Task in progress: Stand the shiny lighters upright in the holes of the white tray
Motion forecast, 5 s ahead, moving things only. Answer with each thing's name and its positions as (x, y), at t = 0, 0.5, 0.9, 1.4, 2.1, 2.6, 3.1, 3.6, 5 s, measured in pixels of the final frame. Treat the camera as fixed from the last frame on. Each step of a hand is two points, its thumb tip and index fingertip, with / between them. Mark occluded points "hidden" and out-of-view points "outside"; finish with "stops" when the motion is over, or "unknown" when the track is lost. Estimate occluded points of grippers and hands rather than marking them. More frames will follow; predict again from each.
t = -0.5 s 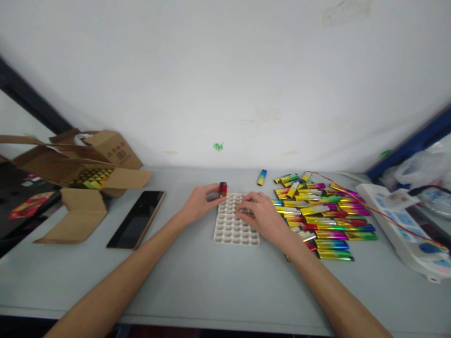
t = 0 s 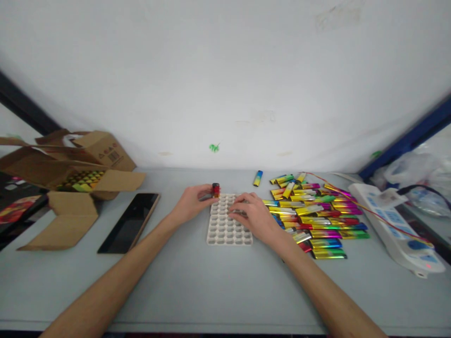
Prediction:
red and gold lighter: (304, 247) (304, 247) (304, 247) (304, 247) (304, 247) (298, 250) (255, 225) (220, 200) (198, 182)
left hand: (221, 200)/(221, 193) (221, 200)/(220, 193) (221, 199)/(219, 191) (214, 190)/(215, 181) (269, 248)/(296, 237) (239, 214)/(241, 217) (251, 234)/(251, 225) (228, 205)/(231, 202) (207, 175)/(198, 179)
right hand: (230, 216)/(229, 212) (229, 216)/(229, 211) (229, 216)/(229, 212) (299, 176)/(295, 174) (251, 195)/(248, 186) (304, 256)/(295, 247) (253, 223)/(255, 215) (248, 204)/(245, 205) (232, 221)/(231, 217)

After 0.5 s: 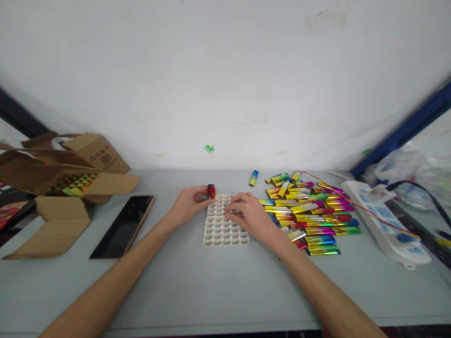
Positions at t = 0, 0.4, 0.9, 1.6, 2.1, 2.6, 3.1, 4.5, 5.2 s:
red and gold lighter: (299, 244) (299, 244) (299, 244) (299, 244) (293, 248) (250, 225) (216, 201) (193, 184) (218, 189)
left hand: (217, 201)/(216, 194) (217, 199)/(215, 192) (210, 191)/(211, 182) (264, 247)/(290, 235) (235, 214)/(237, 217) (247, 233)/(247, 225) (224, 205)/(227, 203) (202, 176)/(194, 181) (223, 188)/(220, 187)
right hand: (226, 216)/(225, 212) (225, 217)/(225, 212) (294, 175)/(290, 174) (247, 195)/(244, 187) (300, 254)/(291, 245) (248, 223)/(251, 215) (244, 204)/(242, 205) (229, 221)/(228, 217) (228, 221)/(228, 217)

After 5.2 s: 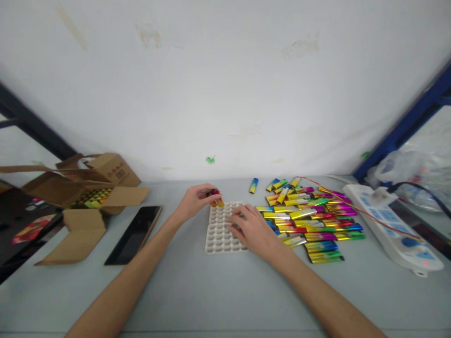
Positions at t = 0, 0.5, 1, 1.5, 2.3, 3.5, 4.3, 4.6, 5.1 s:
red and gold lighter: hidden hidden hidden (273, 194) (230, 185) (207, 210) (226, 196) stops
left hand: (222, 197)/(220, 196) (222, 202)/(219, 201) (224, 194)/(219, 183) (280, 197)/(275, 197) (238, 191)/(237, 186) (212, 200)/(209, 216) (230, 198)/(230, 197) stops

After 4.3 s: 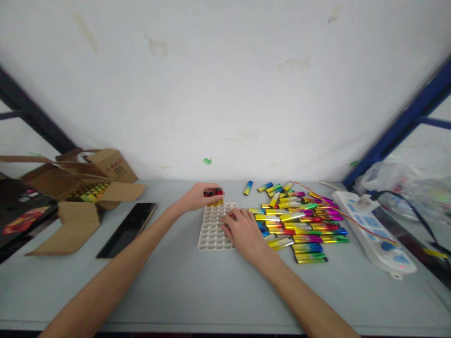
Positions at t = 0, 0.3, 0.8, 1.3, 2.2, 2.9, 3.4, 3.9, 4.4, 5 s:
red and gold lighter: hidden hidden hidden hidden (277, 222) (228, 214) (212, 214) (213, 213) (209, 192) (229, 191)
left hand: (224, 199)/(224, 198) (225, 202)/(225, 200) (223, 199)/(223, 199) (223, 202)/(223, 198) (236, 220)/(239, 217) (235, 218)/(233, 225) (226, 203)/(213, 220) (226, 204)/(218, 220) (222, 190)/(215, 193) (235, 191)/(233, 188)
right hand: (222, 226)/(222, 223) (223, 226)/(223, 223) (222, 226)/(222, 224) (223, 223)/(223, 216) (281, 222)/(277, 220) (235, 209)/(237, 209) (254, 201)/(267, 221) (254, 200)/(264, 219) (243, 214)/(232, 201) (227, 232)/(225, 225)

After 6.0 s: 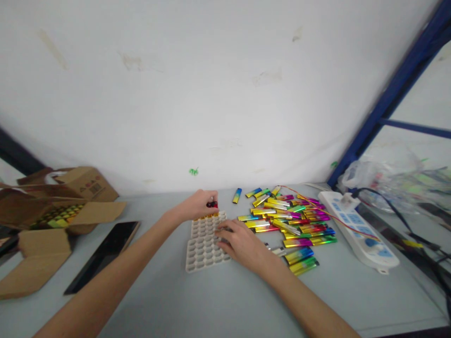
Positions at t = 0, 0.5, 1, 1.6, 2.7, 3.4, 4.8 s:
red and gold lighter: (264, 229) (264, 229) (268, 227) (233, 214) (187, 229) (185, 223) (220, 204)
left hand: (216, 211)/(214, 209) (211, 203)/(207, 191) (205, 226)/(196, 204) (185, 212)/(179, 197) (201, 220)/(197, 238) (199, 218)/(191, 232) (225, 206)/(224, 209)
right hand: (217, 244)/(215, 239) (285, 189)/(286, 211) (269, 229)/(267, 227) (239, 212)/(240, 214) (220, 223)/(218, 224) (214, 238)/(216, 233) (210, 240)/(211, 235)

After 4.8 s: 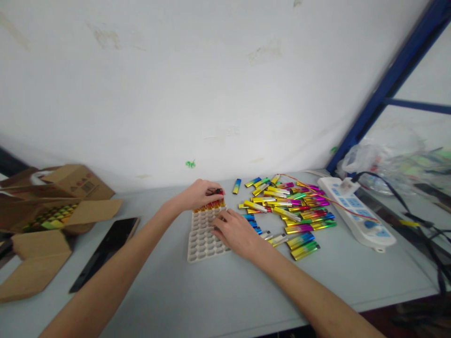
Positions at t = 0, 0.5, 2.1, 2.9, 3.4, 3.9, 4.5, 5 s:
red and gold lighter: hidden hidden (239, 209) (192, 212) (182, 220) (182, 214) (182, 207) (189, 212)
left hand: (225, 197)/(224, 200) (226, 202)/(225, 199) (203, 216)/(205, 217) (198, 210)/(199, 214) (193, 212)/(189, 228) unknown
right hand: (212, 232)/(213, 227) (211, 233)/(212, 227) (242, 201)/(243, 207) (228, 212)/(224, 213) (225, 214)/(226, 222) (220, 225)/(217, 221) (218, 231)/(215, 227) (217, 230)/(216, 228)

